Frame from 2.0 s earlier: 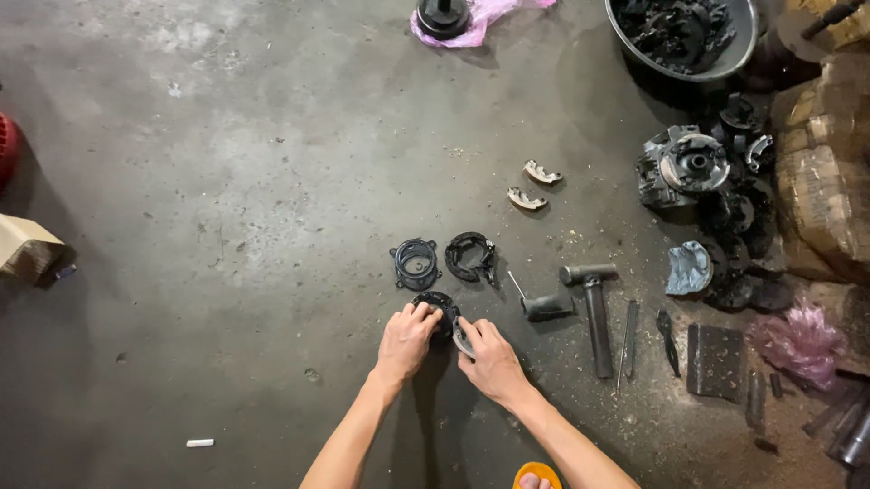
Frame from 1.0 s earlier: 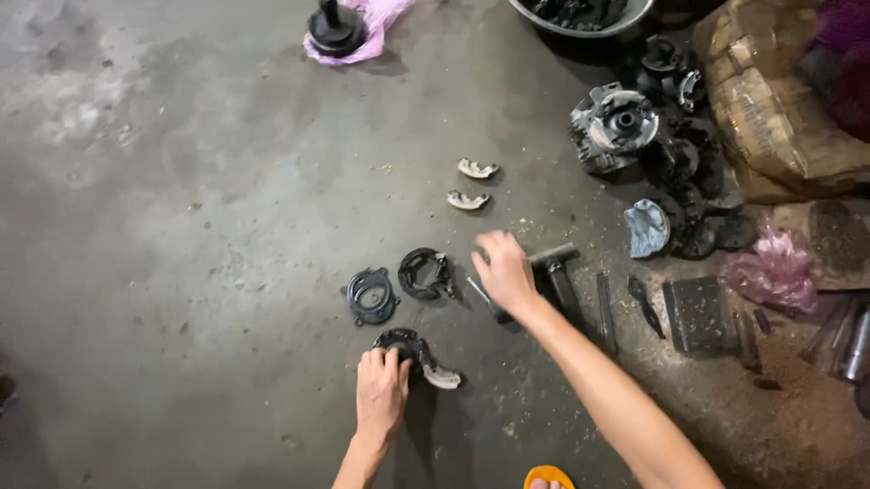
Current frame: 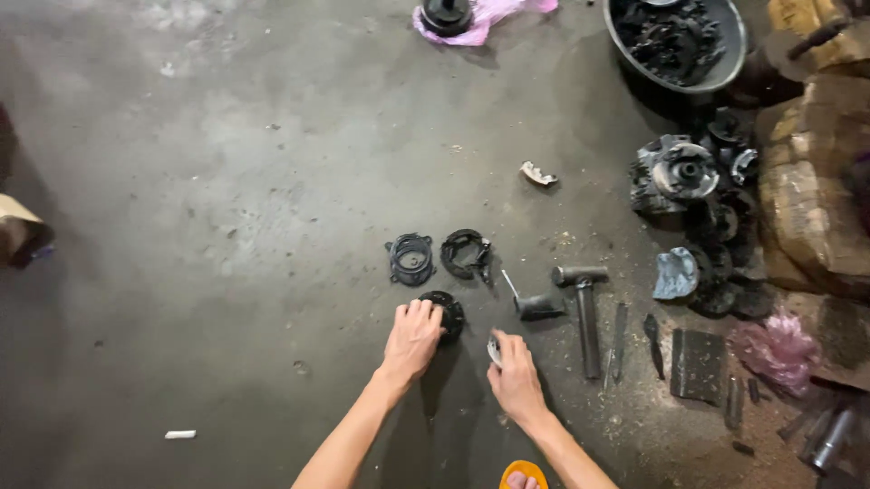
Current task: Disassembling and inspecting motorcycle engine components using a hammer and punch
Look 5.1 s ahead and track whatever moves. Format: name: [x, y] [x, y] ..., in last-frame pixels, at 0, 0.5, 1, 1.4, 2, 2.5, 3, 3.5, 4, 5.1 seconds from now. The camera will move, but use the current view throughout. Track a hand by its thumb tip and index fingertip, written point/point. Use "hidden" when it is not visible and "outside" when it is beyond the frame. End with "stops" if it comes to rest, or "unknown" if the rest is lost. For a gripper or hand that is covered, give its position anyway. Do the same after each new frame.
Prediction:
black round clutch hub: [439, 316] [437, 318] [437, 317] [430, 317] [422, 317] [429, 324] stops
silver curved clutch shoe: [376, 307] [376, 307] [376, 307] [376, 307] [376, 307] [396, 289] stops
silver curved clutch shoe: [495, 352] [469, 337] [459, 334] [452, 361] [452, 361] [431, 383] [422, 380] stops
silver curved clutch shoe: [538, 175] [538, 175] [538, 175] [538, 175] [531, 187] [484, 292] [462, 331] [457, 328] [453, 324] [466, 333]
black worn clutch shoe: [457, 268] [457, 268] [457, 268] [457, 268] [457, 268] [457, 268] [457, 268] [457, 268] [457, 268] [470, 250]
left hand: [440, 328]/[434, 314] [442, 330]/[435, 311] [442, 327]/[437, 311] [429, 332]/[434, 308] [426, 329]/[419, 311] [432, 336]/[431, 317] [428, 334]/[431, 319] [430, 335]/[432, 321] [433, 332]/[432, 315] [465, 251]/[458, 233]
right hand: [497, 368]/[494, 332] [471, 354]/[464, 315] [458, 349]/[460, 315] [491, 303]/[489, 279] [531, 191]/[542, 190] [472, 318]/[483, 292] [458, 337]/[452, 310] [454, 336]/[451, 309] [452, 335]/[451, 306] [471, 257]/[486, 237]

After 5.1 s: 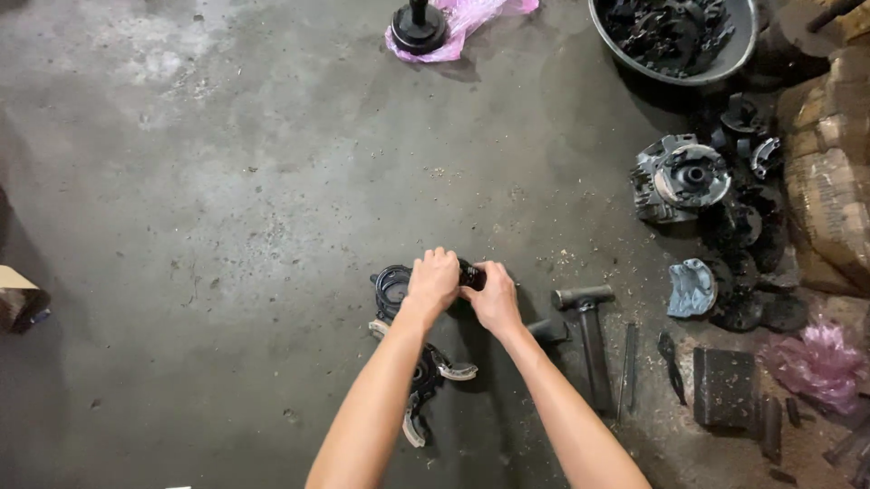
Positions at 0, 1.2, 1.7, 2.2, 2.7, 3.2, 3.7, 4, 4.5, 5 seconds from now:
black worn clutch shoe: [462, 283] [443, 278] [465, 295] [452, 294] [430, 294] [441, 295] [425, 294] [426, 295] [452, 319] [412, 259]
black worn clutch shoe: [464, 266] hidden [448, 282] stops
thin metal rod: [621, 391] [621, 391] hidden hidden hidden [620, 403] [541, 354] [474, 312] stops
left hand: [456, 285]/[447, 266] [446, 294]/[440, 278] [461, 315]/[464, 293] [445, 310]/[442, 296] [434, 300]/[431, 279] [445, 303]/[441, 282] [425, 300]/[426, 273] [423, 303]/[427, 273] [456, 346]/[456, 314] [419, 272]/[407, 259]
right hand: [461, 292]/[476, 269] [458, 298]/[460, 288] [469, 308]/[471, 284] [466, 295]/[474, 282] [611, 313]/[614, 309] [615, 371]/[629, 377] [546, 309]/[541, 308] [495, 317]/[484, 311] [448, 342]/[463, 334] [478, 327]/[476, 328]

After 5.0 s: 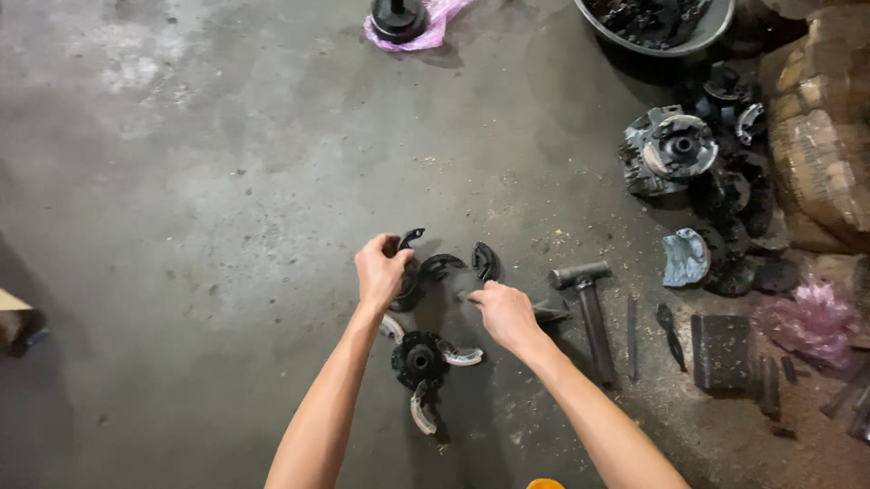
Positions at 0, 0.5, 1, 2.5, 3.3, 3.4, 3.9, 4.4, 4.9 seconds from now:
black worn clutch shoe: [405, 242] [436, 231] stops
black worn clutch shoe: [440, 265] [440, 264] [442, 268] [428, 227] [433, 236] stops
black worn clutch shoe: [484, 262] [484, 262] [484, 262] [487, 258] [469, 277] [467, 277] [441, 271] stops
thin metal rod: [470, 296] [500, 294] [496, 286] hidden [509, 350] [509, 350] [509, 350] [509, 350] [488, 296]
left hand: [414, 254]/[401, 242] [436, 265]/[435, 262] [437, 258]/[445, 252] [432, 237]/[429, 224] [472, 294]/[465, 279] [468, 295]/[462, 278] [449, 280]/[440, 271] [451, 280]/[440, 271] [445, 275]/[440, 262]
right hand: [478, 305]/[475, 306] [500, 305]/[497, 298] [496, 292]/[490, 282] [482, 268]/[503, 272] [479, 282]/[478, 278] [477, 280]/[480, 276] [484, 280]/[488, 279] [462, 293]/[464, 291] [490, 272]/[495, 269]

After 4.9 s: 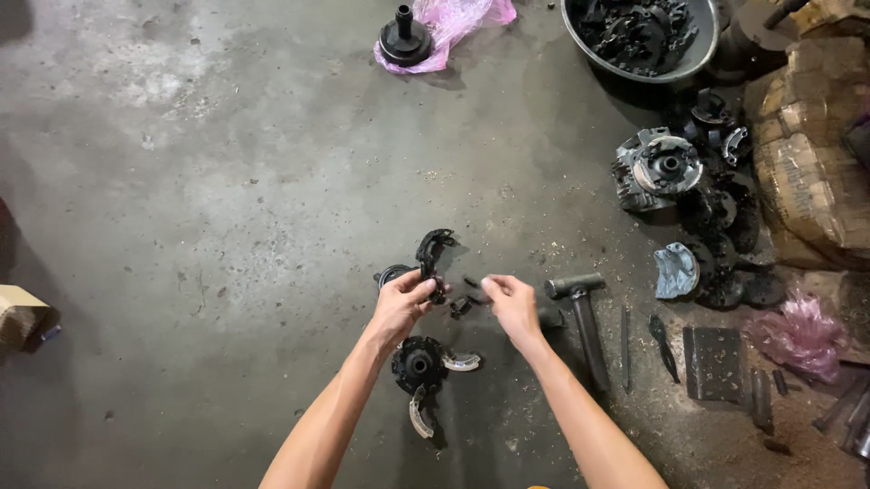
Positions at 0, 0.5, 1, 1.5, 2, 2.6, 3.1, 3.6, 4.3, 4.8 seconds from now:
black worn clutch shoe: [434, 242] [434, 242] [434, 242] [434, 242] [424, 246] [508, 289] [776, 144] hidden hidden hidden
black worn clutch shoe: [431, 244] [431, 244] [431, 244] [431, 244] [423, 245] [515, 288] [783, 141] hidden hidden hidden
black worn clutch shoe: [431, 278] [434, 284] [449, 296] [418, 244] [425, 242] [520, 287] [786, 141] hidden hidden hidden
thin metal rod: [478, 299] [461, 295] [486, 290] [559, 367] [551, 365] [542, 363] stops
left hand: [439, 282]/[435, 270] [433, 287]/[436, 269] [453, 306]/[454, 287] [418, 250]/[413, 242] [399, 257]/[392, 239] [397, 287]/[397, 272] [412, 286]/[409, 274] [406, 320]/[399, 314] [424, 370]/[415, 351] [414, 378]/[416, 360]
right hand: [483, 281]/[488, 279] [458, 301]/[461, 294] [446, 320]/[464, 315] [502, 355]/[507, 358] [443, 238]/[447, 228] [518, 306]/[525, 271] outside/[821, 137] [601, 272]/[603, 268] [467, 321]/[464, 311] [430, 344]/[425, 336]

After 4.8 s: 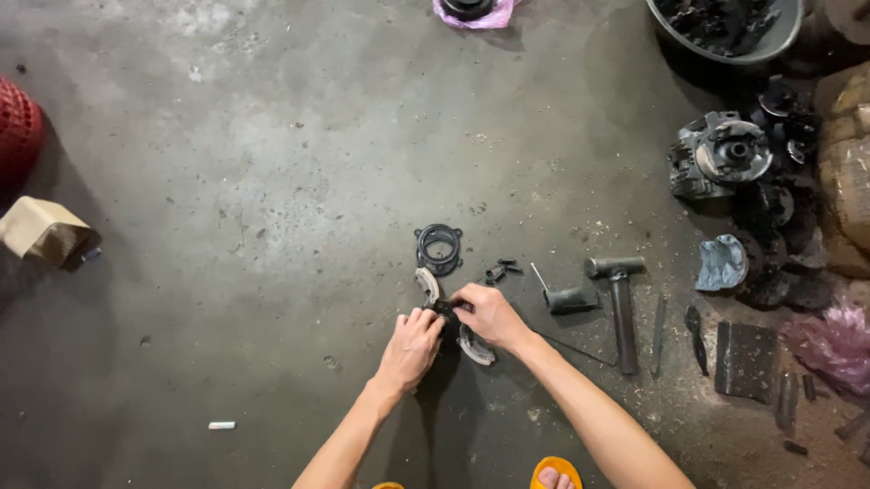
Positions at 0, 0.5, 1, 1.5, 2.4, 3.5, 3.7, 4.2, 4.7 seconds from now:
silver curved clutch shoe: [428, 284] [428, 284] [428, 284] [428, 284] [428, 284] [468, 296] [467, 295] [467, 295] [471, 310]
silver curved clutch shoe: [429, 385] [429, 385] [429, 385] [429, 385] [429, 385] [386, 336] stops
silver curved clutch shoe: [476, 349] [476, 349] [476, 349] [476, 349] [476, 349] [474, 366] stops
right hand: [458, 312]/[454, 304] [450, 315]/[450, 310] [444, 317]/[449, 311] [447, 315]/[449, 309] [443, 312]/[455, 313] [468, 327]/[468, 320] [458, 322]/[460, 318] [455, 323]/[459, 320] [508, 273]/[504, 256]

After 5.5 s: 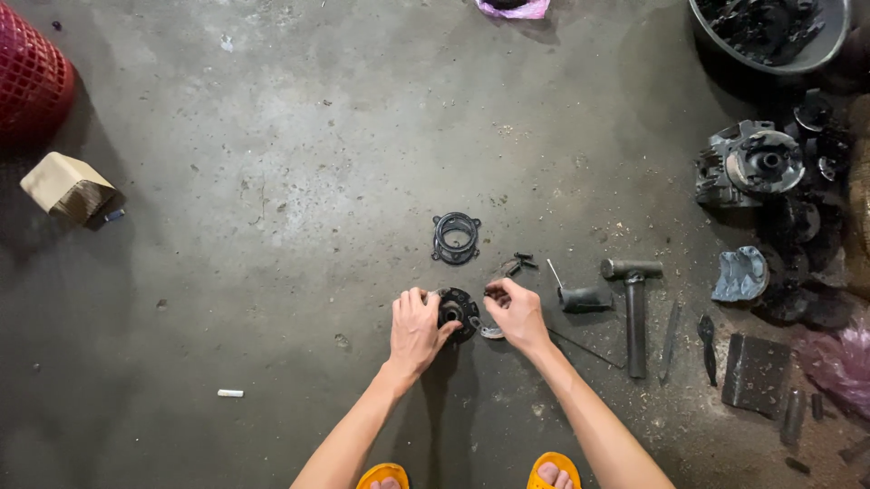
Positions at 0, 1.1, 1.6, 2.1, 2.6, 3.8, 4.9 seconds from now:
black round clutch hub: [453, 315] [453, 314] [454, 313] [454, 314] [463, 316] [466, 316] [505, 327]
silver curved clutch shoe: [492, 330] [504, 305] [504, 305] [465, 294] [453, 290] hidden [500, 299]
silver curved clutch shoe: [399, 329] [399, 329] [399, 329] [426, 336] [453, 343] [465, 343] [497, 357]
silver curved clutch shoe: [484, 364] [484, 364] [484, 364] [484, 364] [484, 364] hidden [532, 331]
left hand: [458, 329]/[435, 308] [459, 327]/[432, 310] [460, 324]/[434, 309] [454, 330]/[435, 303] [448, 362]/[454, 285] [464, 354]/[456, 286] [522, 378]/[500, 288]
right hand: [488, 303]/[487, 289] [469, 334]/[468, 325] [471, 333]/[472, 327] [511, 316]/[515, 285] [488, 320]/[501, 291] [481, 309]/[483, 302] [531, 306]/[501, 300]

